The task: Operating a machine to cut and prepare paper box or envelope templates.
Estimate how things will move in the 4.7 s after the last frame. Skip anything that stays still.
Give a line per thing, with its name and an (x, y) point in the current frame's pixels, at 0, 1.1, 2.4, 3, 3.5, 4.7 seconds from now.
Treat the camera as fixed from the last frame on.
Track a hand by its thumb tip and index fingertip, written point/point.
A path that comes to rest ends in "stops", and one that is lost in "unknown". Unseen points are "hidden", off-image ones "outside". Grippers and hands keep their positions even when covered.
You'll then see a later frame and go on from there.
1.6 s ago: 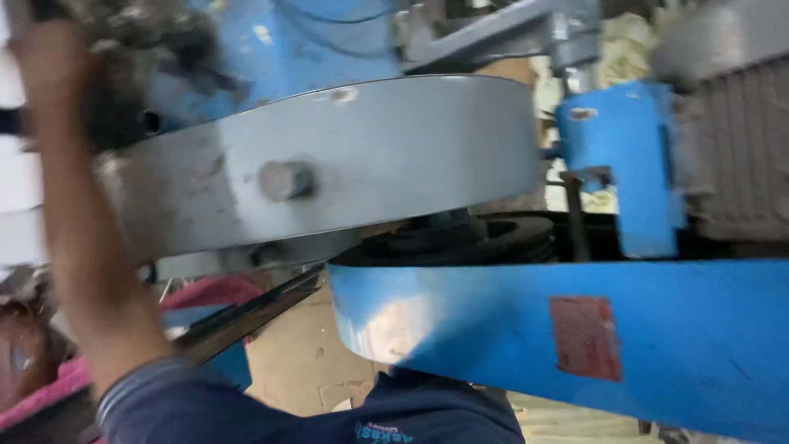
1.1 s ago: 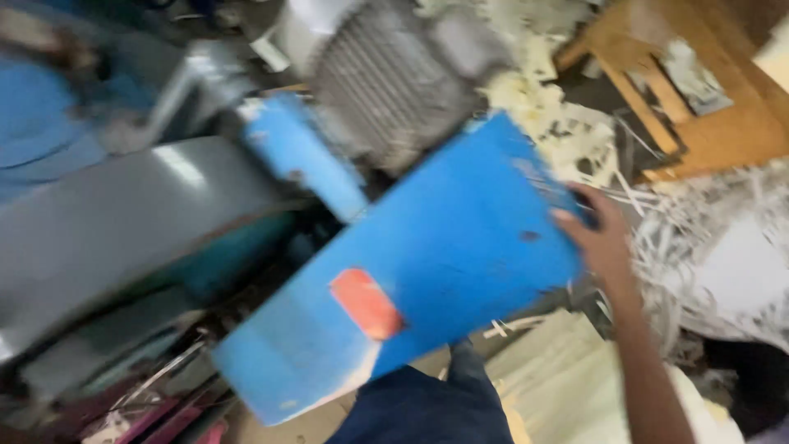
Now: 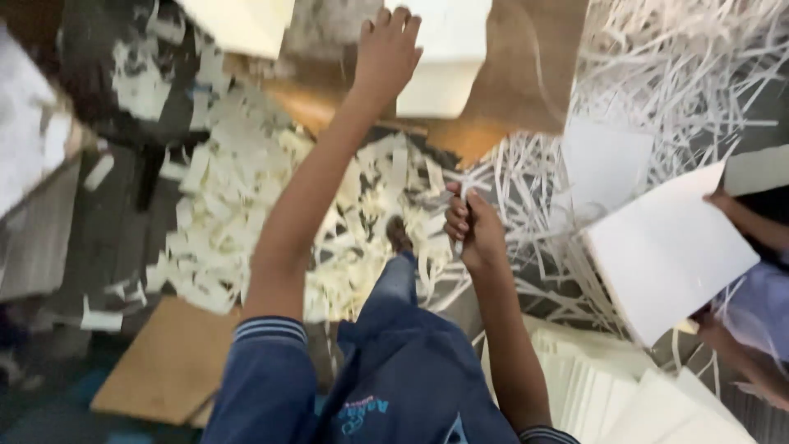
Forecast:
white utility knife: (459, 222) (518, 85) (527, 45) stops
thin white string: hidden (462, 27) (401, 160) (539, 226) hidden hidden
left hand: (421, 50)/(414, 28) outside outside (329, 174)/(325, 174) (380, 141)/(377, 138) (199, 100)/(200, 115)
right hand: (472, 185)/(450, 185) (530, 52)/(512, 52) (543, 70)/(548, 69) (515, 74)/(493, 91) (475, 208)/(460, 216) (483, 265)/(465, 263)

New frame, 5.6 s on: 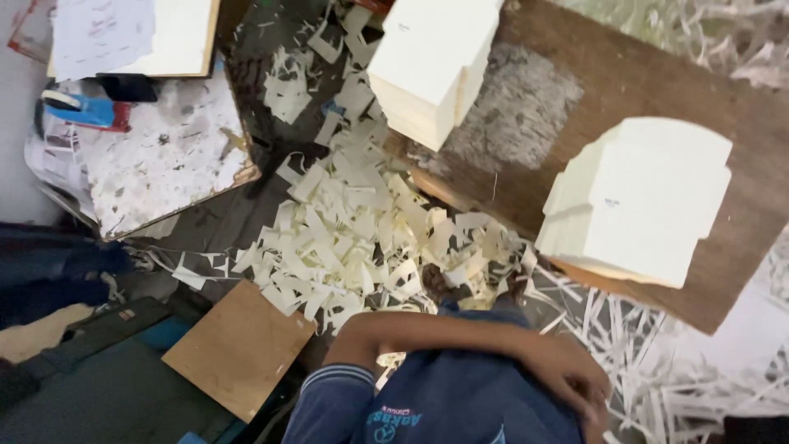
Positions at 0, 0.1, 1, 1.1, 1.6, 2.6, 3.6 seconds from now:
thin white string: hidden hidden (619, 192) (612, 197) (583, 218) hidden hidden
left hand: (586, 413)/(612, 395) (610, 423)/(617, 398) (569, 180)/(564, 184) (536, 126)/(536, 134) (481, 70)/(484, 77) (470, 341)/(467, 341) outside
right hand: (575, 373)/(580, 362) (573, 356)/(571, 353) (756, 251)/outside outside (652, 340)/(644, 331) (592, 337)/(589, 338) (388, 408)/(390, 398)

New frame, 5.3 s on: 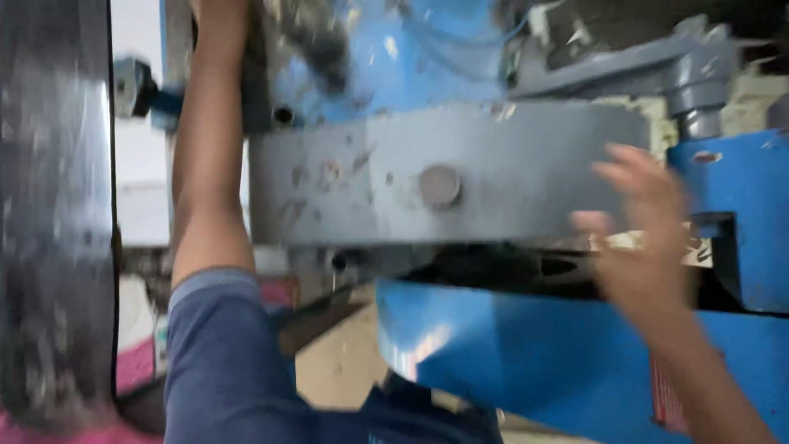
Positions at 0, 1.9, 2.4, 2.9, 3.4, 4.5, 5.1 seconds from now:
left hand: (238, 5)/outside outside unknown
right hand: (595, 213)/(612, 173) (483, 164)/(499, 127) (500, 157)/(524, 122) (540, 335)/(560, 315) outside outside outside

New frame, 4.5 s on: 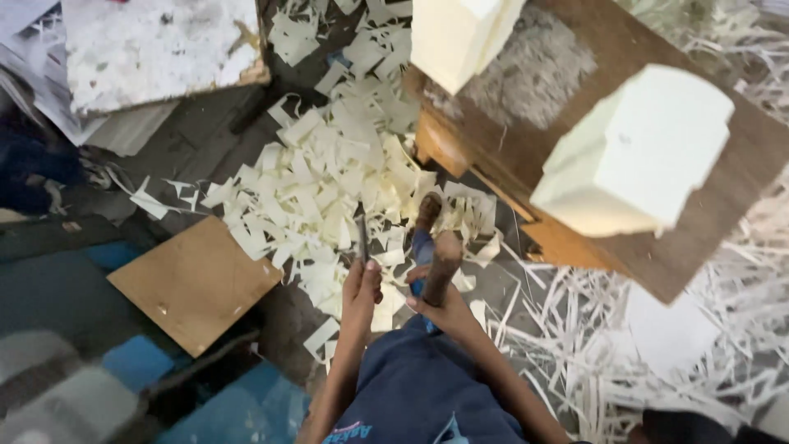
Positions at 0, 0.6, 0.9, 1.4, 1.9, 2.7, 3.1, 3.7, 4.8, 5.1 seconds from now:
blue-headed hammer with wooden handle: (439, 274) outside outside outside outside outside outside hidden hidden hidden
dark metal chisel: (361, 237) outside outside outside hidden hidden hidden hidden hidden hidden
left hand: (371, 264)/(378, 271) outside outside outside outside outside outside outside (553, 292)/(552, 292) (633, 273)/(620, 265)
right hand: (409, 301)/(413, 283) (389, 50)/(401, 16) outside (382, 5)/(392, 11) (388, 7)/(401, 20) (385, 14)/(399, 33) (393, 86)/(400, 103) (391, 221)/(388, 234) (471, 382)/(461, 382) outside

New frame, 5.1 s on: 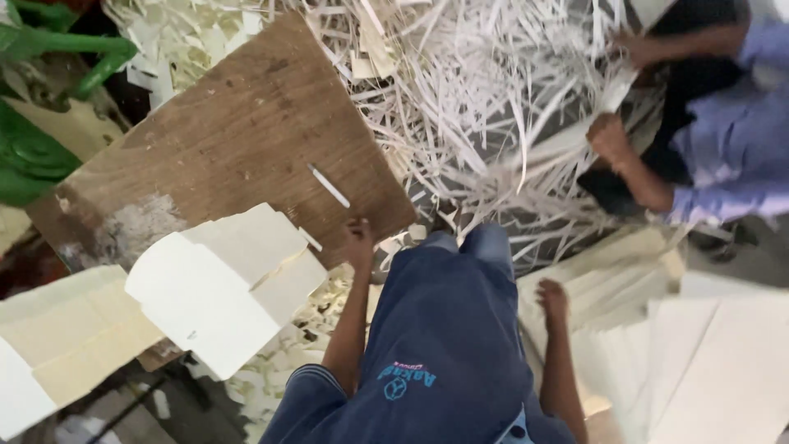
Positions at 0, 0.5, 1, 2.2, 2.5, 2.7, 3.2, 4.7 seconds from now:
left hand: (368, 221)/(360, 222) (320, 207)/(326, 219) (277, 124)/(280, 138) (192, 94)/(208, 103) outside outside outside outside
right hand: (539, 284)/(535, 284) (564, 148)/(563, 154) (489, 6)/(503, 3) outside outside outside outside outside

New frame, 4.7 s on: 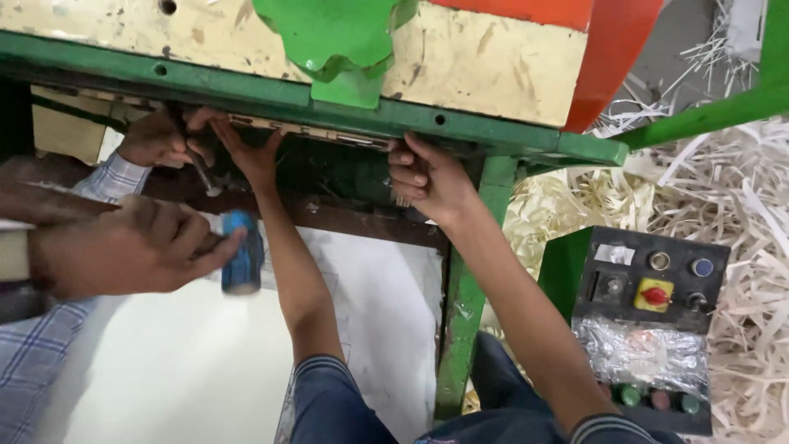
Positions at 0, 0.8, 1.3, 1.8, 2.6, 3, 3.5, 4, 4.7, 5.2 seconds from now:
left hand: (284, 128)/(219, 114) (278, 129)/(214, 117) (285, 132)/(229, 116) (289, 135)/(233, 121) (287, 134)/(224, 117) (285, 134)/(224, 119) (288, 132)/(226, 119) (241, 140)/(257, 116) (243, 129)/(261, 99) (272, 129)/(237, 120)
right hand: (414, 136)/(400, 151) (406, 141)/(394, 157) (417, 147)/(408, 159) (416, 148)/(409, 161) (419, 149)/(410, 161) (419, 150)/(409, 160) (421, 149)/(413, 160) (419, 151)/(411, 161) (423, 145)/(415, 155) (409, 158)/(408, 172)

